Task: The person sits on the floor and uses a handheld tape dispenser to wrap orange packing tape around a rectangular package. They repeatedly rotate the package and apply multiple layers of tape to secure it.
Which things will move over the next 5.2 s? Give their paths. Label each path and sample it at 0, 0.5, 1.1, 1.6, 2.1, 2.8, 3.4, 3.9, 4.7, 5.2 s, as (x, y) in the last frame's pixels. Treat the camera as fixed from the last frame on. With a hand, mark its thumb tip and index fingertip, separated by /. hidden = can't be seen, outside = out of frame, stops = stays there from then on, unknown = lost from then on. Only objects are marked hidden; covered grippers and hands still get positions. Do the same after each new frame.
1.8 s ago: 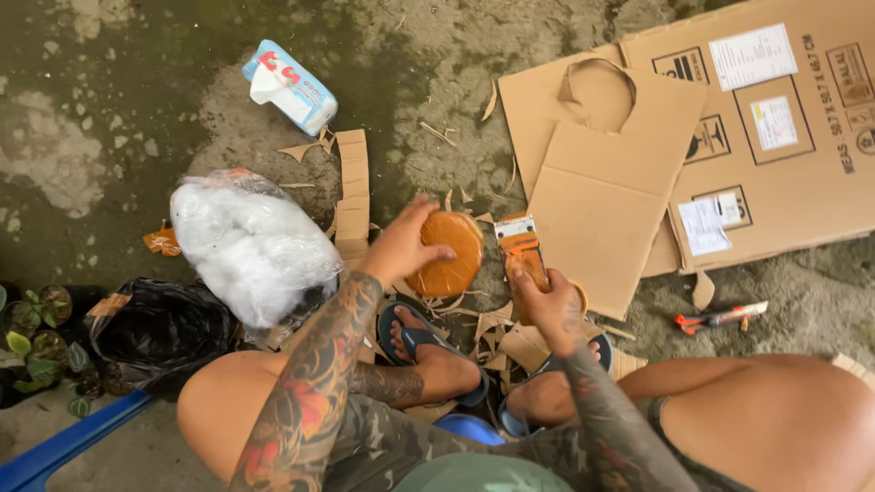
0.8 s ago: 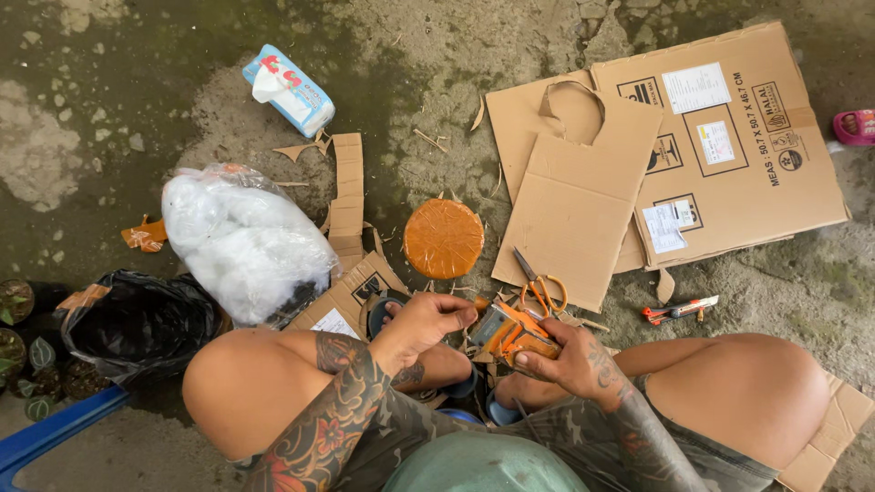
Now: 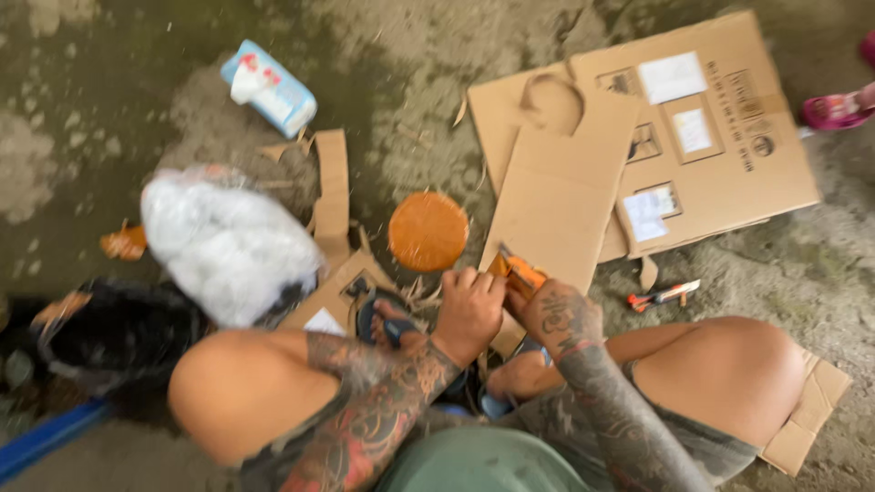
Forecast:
orange handheld tape dispenser: (526, 280) (553, 245) (571, 250) stops
short strip of orange tape: hidden (458, 256) (451, 235) (472, 237) (470, 238) (487, 231) (481, 231) (485, 226) (511, 228) (515, 240)
left hand: (496, 291)/(499, 277) (444, 246)/(444, 244) (440, 224)/(442, 228) (464, 231)/(455, 230) (465, 235)/(438, 192) (396, 225)/(380, 204) (482, 216)/(457, 182) (450, 223)/(448, 200) (502, 248)/(470, 198) (472, 306)/(482, 291)
right hand: (503, 290)/(541, 300) (534, 245)/(550, 250) (497, 225)/(466, 240) (483, 232)/(488, 235) (481, 229)/(487, 233) (503, 219)/(508, 224) (492, 218)/(497, 226) (501, 208)/(507, 218) (537, 210)/(533, 218) (536, 218)/(535, 222)

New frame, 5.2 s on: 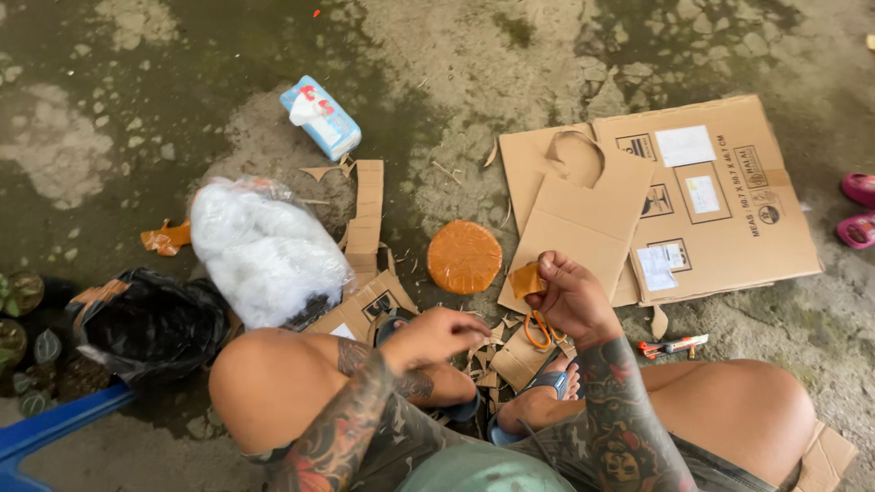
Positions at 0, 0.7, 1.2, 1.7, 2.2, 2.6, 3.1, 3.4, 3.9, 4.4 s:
cylindrical cardboard package wrapped in orange tape: (463, 257) (463, 257) (463, 257) (463, 257) (456, 255) (460, 257) (459, 257) (457, 251) (444, 260) (460, 254)
short strip of orange tape: (526, 280) (500, 262) (488, 269) (500, 275) (478, 275) (486, 282) (482, 285) hidden hidden hidden
left hand: (479, 340)/(489, 326) (492, 255)/(485, 257) (488, 260)/(477, 252) (504, 230)/(494, 205) (476, 227)/(471, 211) (479, 230)/(476, 219) (476, 236)/(473, 221) (465, 232)/(460, 215) (445, 231)/(440, 213) (434, 229)/(430, 210)
right hand: (547, 262)/(546, 266) (519, 255)/(523, 263) (503, 260)/(507, 267) (502, 263)/(503, 269) (487, 272)/(496, 269) (492, 275)/(486, 281) (488, 277)/(484, 281) (494, 271)/(505, 272) (467, 238)/(485, 233) (494, 226)/(483, 218)

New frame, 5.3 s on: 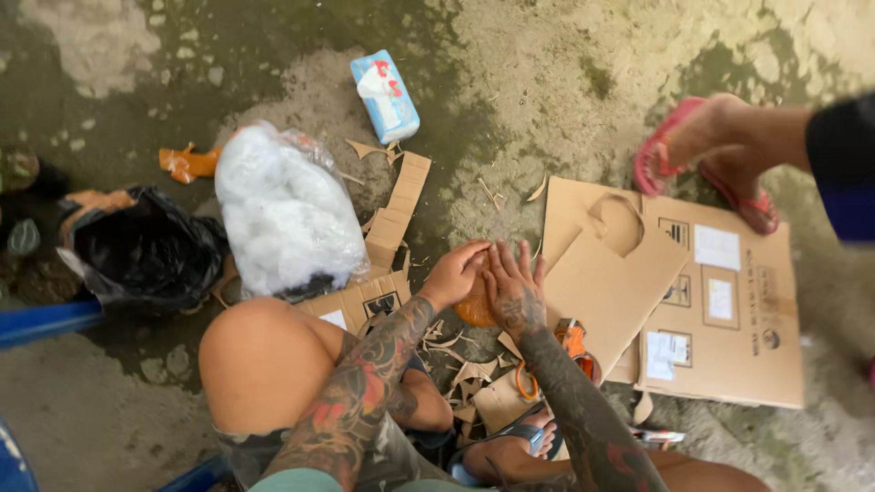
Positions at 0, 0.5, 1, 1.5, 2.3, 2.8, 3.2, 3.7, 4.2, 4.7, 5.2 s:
cylindrical cardboard package wrapped in orange tape: (483, 294) (489, 331) (559, 308) (558, 321) (496, 301) (466, 292) stops
orange handheld tape dispenser: (576, 351) (576, 351) hidden hidden (569, 345) (574, 356) (499, 325) (480, 359) (468, 371) (473, 394) (458, 362)
left hand: (484, 256)/(494, 238) (472, 284)/(505, 299) (529, 354)/(510, 260) (517, 362)/(503, 269) (499, 305)/(474, 260) (474, 298)/(420, 270) (434, 222)/(434, 216) (472, 304)/(469, 309) (470, 303)/(462, 315) (470, 350)/(476, 341) (458, 311)/(459, 310)
right hand: (489, 275)/(496, 246) (517, 342)/(561, 323) (615, 316)/(591, 284) (570, 360)/(604, 304) (549, 342)/(559, 334) (551, 342)/(572, 344) (511, 328)/(501, 327) (481, 370)/(482, 364) (470, 386)/(475, 381) (472, 412)/(482, 386) (455, 388)/(459, 369)

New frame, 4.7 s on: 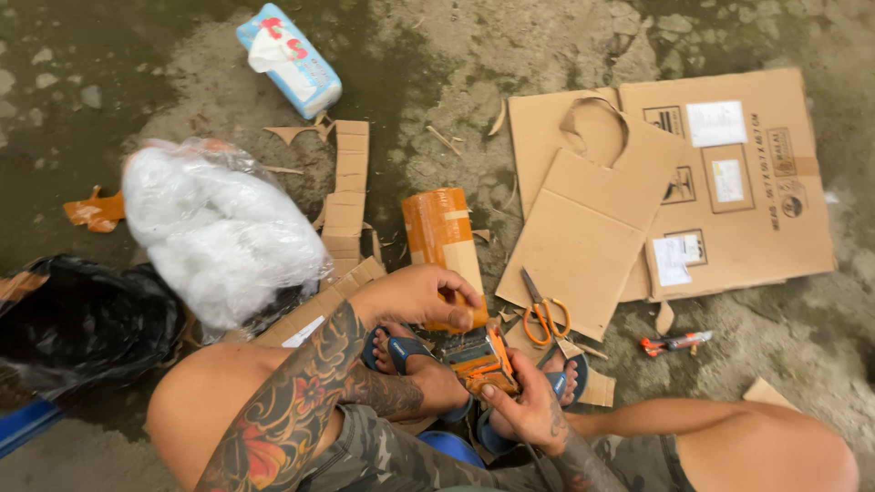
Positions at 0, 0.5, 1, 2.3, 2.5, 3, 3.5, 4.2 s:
orange handheld tape dispenser: (484, 365) (460, 339) (470, 301) (471, 290) (470, 292) (469, 289) (480, 298) (512, 375)
left hand: (463, 330)/(469, 314) (444, 284)/(444, 283) (451, 196)/(446, 197) (452, 199)/(447, 198) (456, 200)/(448, 200) (451, 201)/(445, 164) (478, 231)/(476, 197) (489, 237)/(485, 195)
right hand: (486, 388)/(490, 356) (458, 371)/(460, 346) (469, 306)/(468, 316) (463, 279)/(464, 303) (462, 280)/(464, 305) (462, 278)/(465, 301) (473, 288)/(481, 314) (508, 355)/(534, 364)

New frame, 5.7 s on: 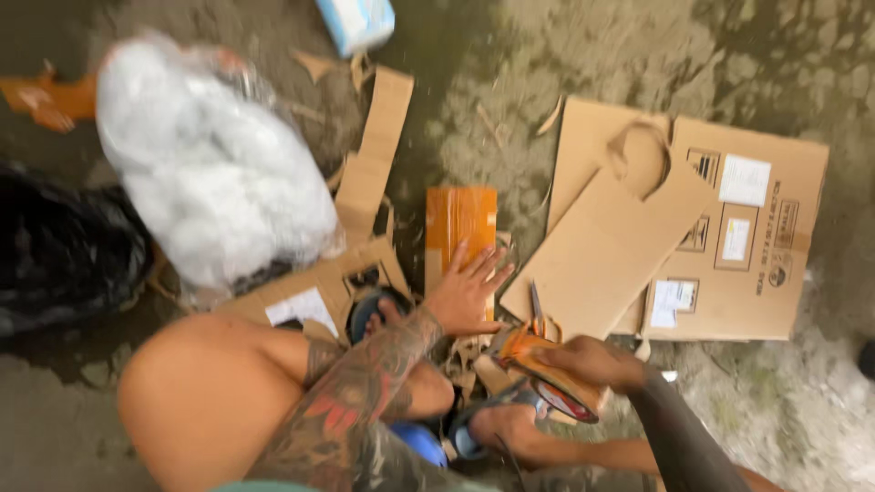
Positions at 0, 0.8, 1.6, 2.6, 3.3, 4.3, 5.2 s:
cylindrical cardboard package wrapped in orange tape: (461, 253) (470, 273) (490, 279) (490, 279) (490, 279) (493, 278) (476, 275)
orange handheld tape dispenser: (550, 374) (521, 314) (526, 311) (528, 301) (536, 285) (516, 314) (502, 314)
left hand: (501, 328)/(505, 266) (480, 253)/(429, 189) (537, 236)/(524, 242) (536, 252)/(528, 251) (536, 234)/(536, 217) (505, 215)/(524, 180) (501, 244)/(509, 212)
right hand: (542, 355)/(555, 367) (547, 318)/(527, 318) (544, 313)/(526, 310) (537, 306)/(524, 306) (547, 286)/(529, 292) (524, 306)/(518, 332) (504, 300)/(505, 326)

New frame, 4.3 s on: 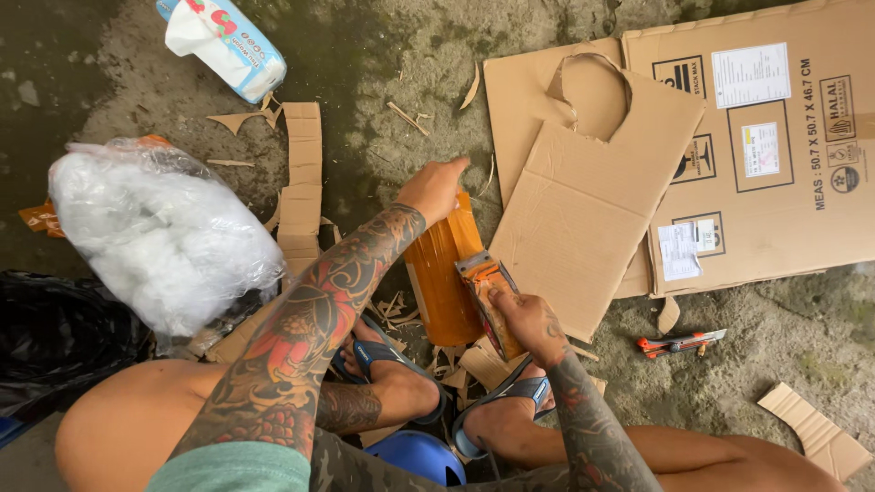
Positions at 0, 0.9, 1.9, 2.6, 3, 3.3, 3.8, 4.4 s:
orange handheld tape dispenser: (492, 302) (478, 305) (516, 383) (524, 385) (535, 355) (520, 347) (554, 385) (555, 326)
left hand: (455, 201)/(464, 158) (463, 231)/(464, 196) (493, 240)/(485, 187) (504, 321)/(506, 284) (488, 316)/(500, 284) (486, 323)/(499, 288) (502, 347)/(502, 280) (482, 289)/(412, 260)
right hand: (495, 292)/(502, 321) (472, 290)/(490, 317) (520, 359)/(526, 374) (516, 352)/(518, 377) (487, 337)/(502, 342) (471, 332)/(498, 340) (525, 362)/(562, 378) (591, 329)/(565, 334)

